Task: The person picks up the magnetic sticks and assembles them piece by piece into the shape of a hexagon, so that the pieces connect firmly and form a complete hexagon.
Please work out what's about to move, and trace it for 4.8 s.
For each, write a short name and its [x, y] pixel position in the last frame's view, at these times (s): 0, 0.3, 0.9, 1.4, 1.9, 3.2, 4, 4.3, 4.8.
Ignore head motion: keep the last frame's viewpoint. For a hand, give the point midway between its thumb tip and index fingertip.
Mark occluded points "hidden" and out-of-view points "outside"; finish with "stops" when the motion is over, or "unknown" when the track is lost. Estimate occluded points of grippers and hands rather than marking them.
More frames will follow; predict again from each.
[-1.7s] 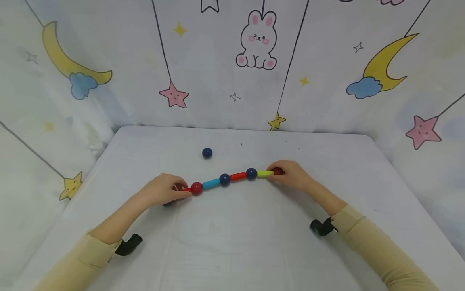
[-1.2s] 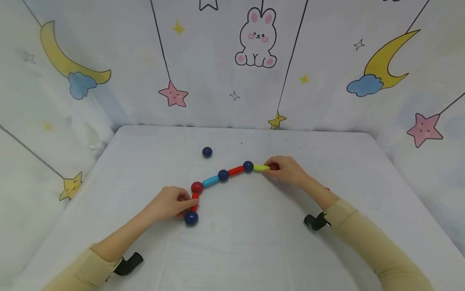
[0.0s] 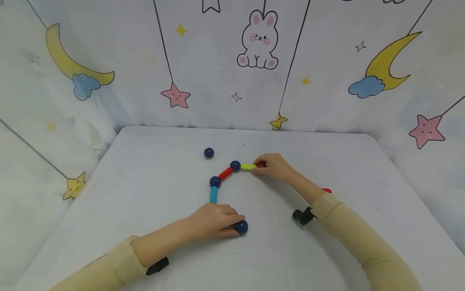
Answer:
chain of magnetic sticks and balls: [215, 182] [211, 193] [209, 204] [211, 207] [211, 206] [207, 212] [202, 221] [200, 223] [197, 229]
red magnetic stick: [326, 191] [326, 191] [326, 191] [326, 191] [318, 191] [256, 177] [240, 177] [237, 176] [228, 176]
left hand: [243, 229] [254, 237] [262, 215] [243, 169] [244, 172] [240, 175] [232, 176] [235, 178] [227, 179]
right hand: [255, 169] [244, 171] [250, 171] [308, 185] [320, 192] [256, 178] [244, 177] [239, 177] [226, 157]

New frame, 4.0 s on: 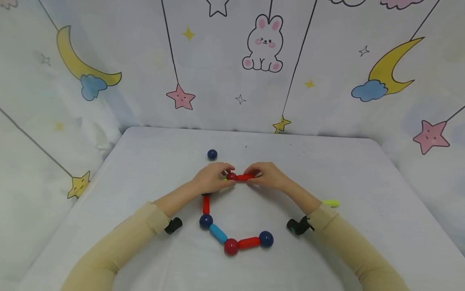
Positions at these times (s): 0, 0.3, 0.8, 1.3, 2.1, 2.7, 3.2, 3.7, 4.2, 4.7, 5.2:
chain of magnetic sticks and balls: [206, 221] [204, 223] [201, 229] [200, 230] [200, 231] [201, 230] [201, 230] [201, 229] [202, 229] [204, 227] [206, 223]
red magnetic stick: [245, 177] [242, 177] [233, 177] [232, 177] [232, 177] [233, 176] [240, 175] [240, 175] [243, 175] [248, 177] [252, 177]
dark blue magnetic ball: [212, 154] [212, 154] [212, 154] [213, 154] [244, 169] [246, 174] [247, 177] [247, 177] [250, 177] [255, 178] [259, 179]
yellow-green magnetic stick: [331, 204] [331, 204] [331, 204] [331, 204] hidden hidden hidden [329, 203] [304, 197] [276, 189] [272, 188]
left hand: [236, 177] [239, 179] [231, 180] [229, 180] [228, 180] [230, 180] [246, 178] [247, 178] [249, 179] [253, 179] [258, 180]
right hand: [247, 178] [243, 178] [230, 158] [213, 155] [245, 169] [247, 175] [256, 176] [323, 202] [303, 199] [274, 190] [268, 186]

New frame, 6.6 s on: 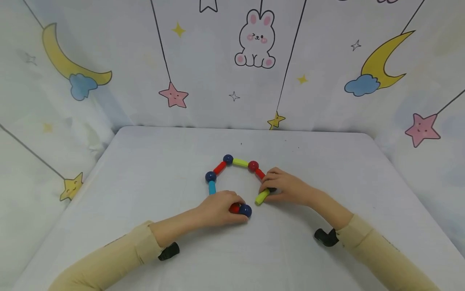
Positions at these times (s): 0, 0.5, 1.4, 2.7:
chain of magnetic sticks and balls: [211, 177] [211, 177] [220, 183] [219, 183]
dark blue magnetic ball: [272, 188] [269, 192] [272, 174] [277, 178]
yellow-green magnetic stick: [262, 196] [257, 202] [267, 193] [271, 193]
left hand: [248, 215] [246, 198] [224, 178] [232, 191]
right hand: [265, 198] [259, 193] [264, 175] [269, 175]

